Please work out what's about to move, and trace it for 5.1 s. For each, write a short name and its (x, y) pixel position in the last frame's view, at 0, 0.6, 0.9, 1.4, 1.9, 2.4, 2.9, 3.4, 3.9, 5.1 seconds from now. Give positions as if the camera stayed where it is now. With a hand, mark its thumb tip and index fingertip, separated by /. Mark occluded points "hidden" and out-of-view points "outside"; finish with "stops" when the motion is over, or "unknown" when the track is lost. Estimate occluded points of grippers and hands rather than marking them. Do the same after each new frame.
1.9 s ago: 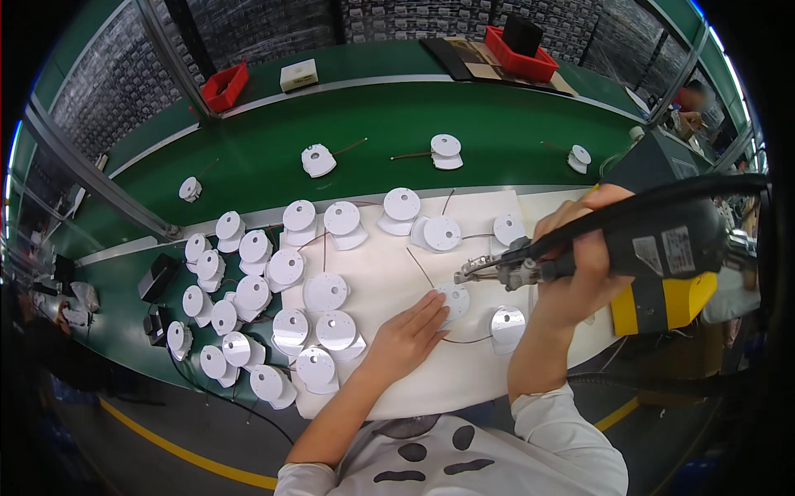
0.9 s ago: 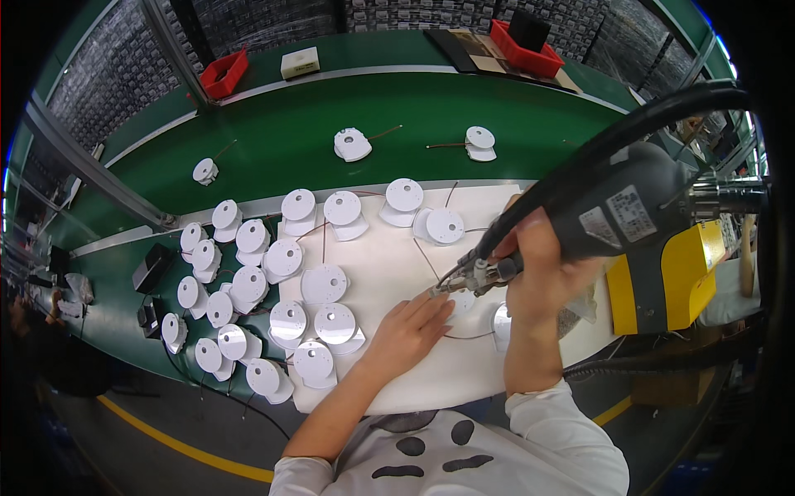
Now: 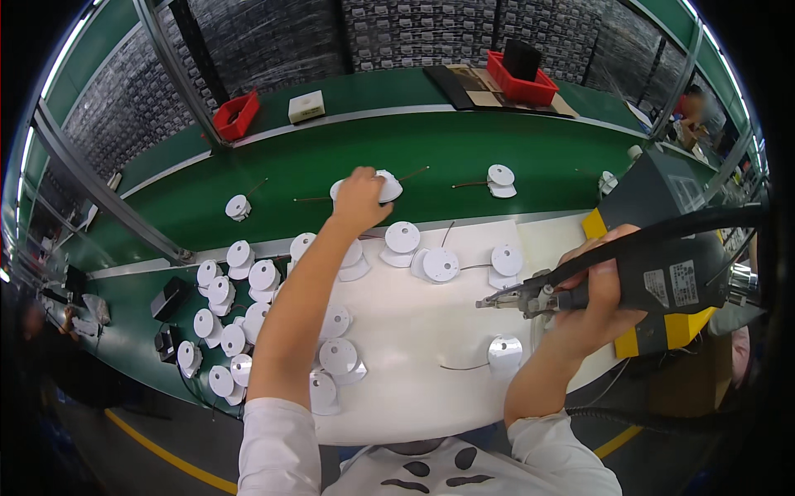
electric screwdriver: (634, 278) (627, 278) (610, 268) (578, 259) (549, 257) (613, 288) (570, 257) (546, 249) (635, 269) (592, 179)
white plastic housing with wire: (340, 192) (478, 174) stops
white plastic housing with wire: (386, 187) (428, 319) (435, 336) (436, 317) (434, 317) (459, 330) (460, 335) (460, 333) (322, 198) (376, 195)
white plastic housing with wire: (237, 207) (237, 207) (237, 207) (237, 207) (237, 207) (237, 207) (237, 207) (237, 207) (237, 207) (477, 369)
left hand: (378, 201)/(372, 189) (403, 324)/(399, 320) (426, 377)/(411, 351) (441, 354)/(445, 334) (442, 352)/(447, 331) (444, 359)/(457, 343) (442, 362)/(458, 343) (437, 363)/(456, 342) (325, 230)/(331, 212) (398, 324)/(383, 279)
right hand: (603, 251)/(611, 230) (585, 252)/(603, 212) (542, 256)/(570, 231) (505, 257)/(530, 228) (480, 257)/(494, 241) (577, 256)/(589, 231) (504, 250)/(526, 230) (479, 249)/(492, 236) (605, 244)/(616, 224) (569, 231)/(592, 208)

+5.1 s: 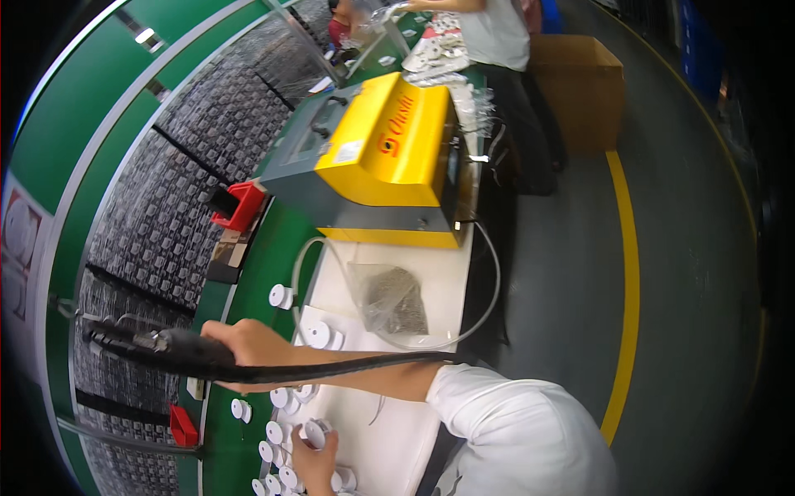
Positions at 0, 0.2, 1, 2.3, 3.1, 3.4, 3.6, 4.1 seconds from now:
electric screwdriver: (193, 350) (186, 363) (222, 367) (237, 371) (226, 392) (230, 393) (223, 356) (183, 380)
white plastic housing with wire: (316, 434) (325, 426) (275, 439) (300, 433) (313, 426) (317, 427) (313, 417) hidden
left hand: (332, 432)/(299, 424) (340, 425)/(309, 426) (358, 423)/(341, 415) (365, 425)/(355, 418) (365, 424)/(354, 415) (366, 425)/(355, 416) (359, 425)/(351, 416) (239, 416)/(229, 409)
right hand: (219, 370)/(213, 346) (218, 386)/(214, 362) (225, 393)/(217, 380) (226, 375)/(222, 353) (228, 407)/(222, 390) (236, 414)/(228, 401) (220, 386)/(214, 374) (208, 398)/(201, 375)

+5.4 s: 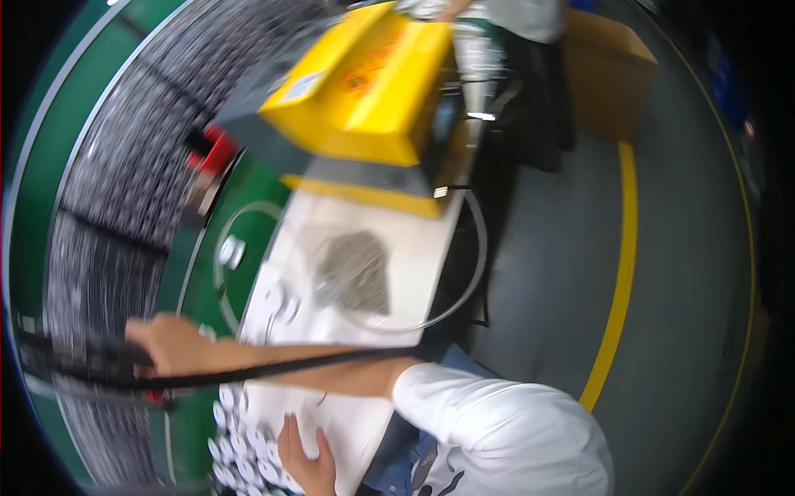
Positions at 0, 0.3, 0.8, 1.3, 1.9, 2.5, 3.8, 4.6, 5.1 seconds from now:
electric screwdriver: (112, 361) (150, 290) (145, 305) (149, 323) (158, 350) (157, 351) (165, 354) (159, 311) (155, 311)
white plastic housing with wire: (340, 354) (340, 354) (323, 375) (284, 385) (272, 390) (260, 395) (243, 410) (157, 368) (157, 368)
white plastic housing with wire: (265, 342) (265, 342) (265, 342) (265, 342) (265, 342) (265, 342) (265, 342) (265, 342) (283, 369)
left hand: (321, 430)/(297, 416) (331, 415)/(311, 406) (318, 396)/(314, 386) (324, 396)/(302, 387) (322, 404)/(307, 385) (323, 398)/(305, 384) (323, 408)/(309, 388) (265, 356)/(240, 324) (316, 385)/(263, 364)
right hand: (142, 368)/(143, 337) (149, 321)/(153, 312) (153, 332)/(151, 319) (155, 347)/(151, 318) (165, 372)/(163, 340) (164, 369)/(163, 347) (168, 372)/(161, 339) (150, 318)/(154, 286) (161, 333)/(153, 308)

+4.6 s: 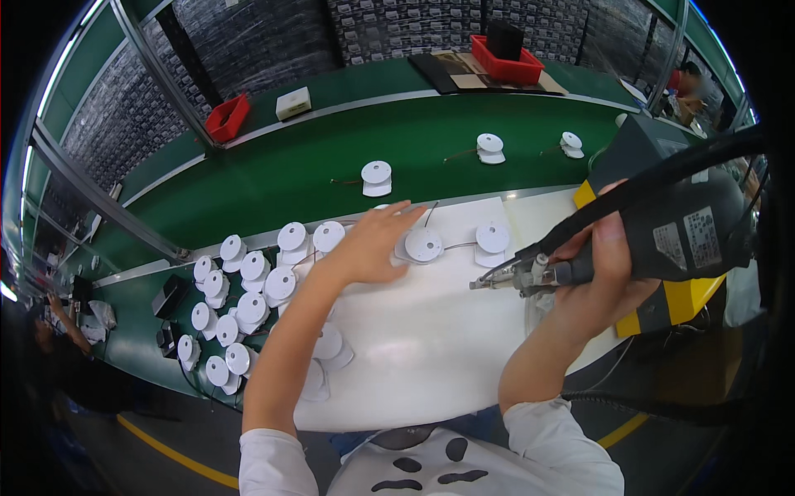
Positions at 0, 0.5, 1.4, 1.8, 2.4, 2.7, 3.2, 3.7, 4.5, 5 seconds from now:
electric screwdriver: (646, 242) (638, 229) (526, 192) (501, 196) (646, 225) (637, 200) (645, 209) (613, 204) (542, 193) (511, 194)
white plastic housing with wire: (421, 246) (436, 295) (437, 299) (433, 296) (424, 264) (393, 155) (409, 161) stops
white plastic housing with wire: (492, 241) (492, 241) (492, 241) (492, 241) (492, 241) (492, 241) (489, 239) (450, 279) (424, 291) (418, 288)
left hand: (404, 252)/(419, 206) (430, 329)/(411, 266) (431, 335)/(438, 311) (431, 336)/(438, 312) (420, 294)/(419, 268) (398, 174)/(392, 153) (486, 273)/(486, 240) (459, 316)/(463, 295) (437, 331)/(438, 311) (436, 330)/(437, 309)
right hand: (605, 205)/(618, 185) (564, 213)/(592, 188) (450, 199)/(462, 178) (437, 200)/(446, 193) (594, 187)/(608, 176) (593, 179)/(596, 163) (594, 187)/(604, 175) (556, 187)/(569, 175) (472, 198)/(487, 177) (447, 202)/(463, 183)

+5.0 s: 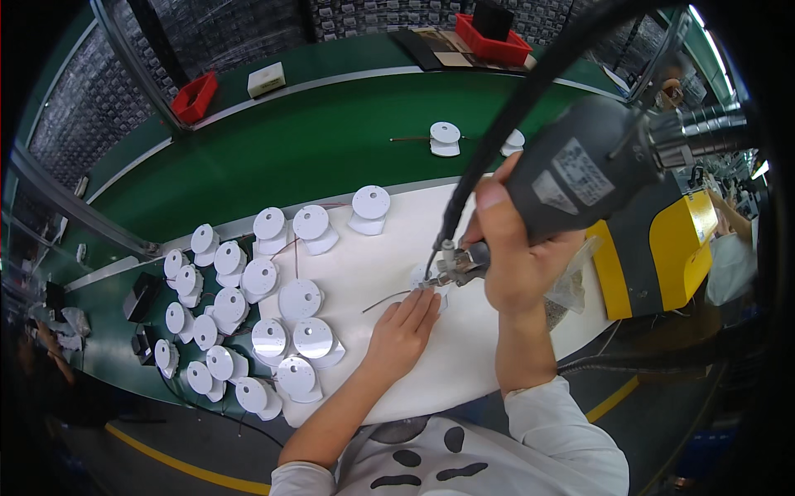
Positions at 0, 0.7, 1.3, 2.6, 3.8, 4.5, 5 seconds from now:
electric screwdriver: (553, 186) (582, 201) (560, 197) (600, 198) (581, 191) (613, 240) (608, 243)
white plastic housing with wire: (426, 279) (451, 296) (441, 296) (524, 133) stops
white plastic housing with wire: (370, 208) (370, 208) (370, 208) (419, 270) stops
left hand: (433, 319)/(435, 297) (440, 326)/(445, 307) (439, 326)/(444, 307) (428, 309)/(428, 285) (429, 308)/(430, 285) (426, 296)/(423, 281) (422, 303)/(423, 287)
right hand: (483, 190)/(498, 169) (497, 199)/(523, 171) (480, 198)/(499, 177) (511, 195)/(533, 168) (497, 189)/(516, 169) (567, 211)/(557, 180) (566, 219)/(562, 187)

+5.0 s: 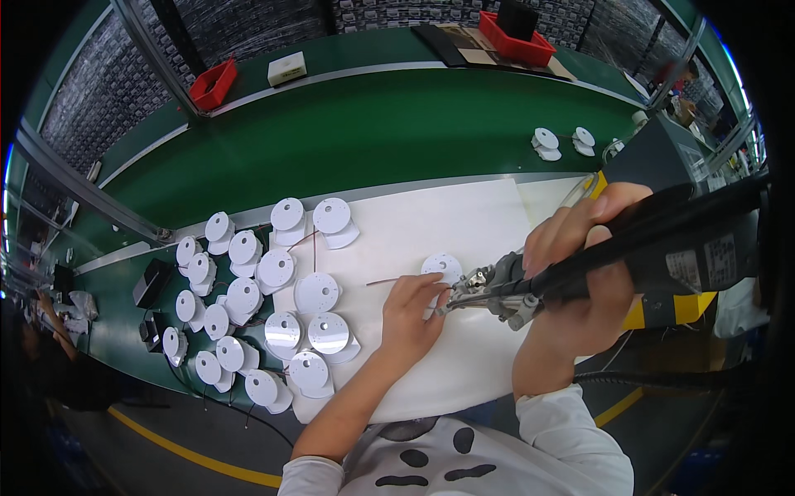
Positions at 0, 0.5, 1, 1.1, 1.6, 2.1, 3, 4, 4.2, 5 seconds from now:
electric screwdriver: (640, 258) (626, 206) (623, 207) (623, 207) (612, 202) (642, 228) (600, 214) (645, 217) (625, 213) (589, 197)
white plastic housing with wire: (441, 272) (446, 270) (440, 266) (438, 265) (440, 269) (469, 287) (456, 291) (397, 105) stops
white plastic housing with wire: (334, 219) (334, 219) (334, 219) (334, 219) (334, 219) (334, 219) (334, 219) (445, 273) stops
left hand: (441, 303)/(443, 287) (440, 317)/(447, 294) (441, 313)/(448, 295) (441, 313)/(448, 295) (449, 312)/(452, 292) (455, 322)/(462, 304) (453, 323)/(459, 308) (436, 318)/(454, 285) stops
right hand: (602, 231)/(599, 198) (548, 196)/(579, 170) (546, 193)/(568, 160) (539, 199)/(564, 169) (549, 195)/(567, 165) (578, 202)/(591, 166) (537, 206)/(567, 175) (574, 205)/(594, 182) (538, 205)/(559, 179) (523, 195)/(535, 173)

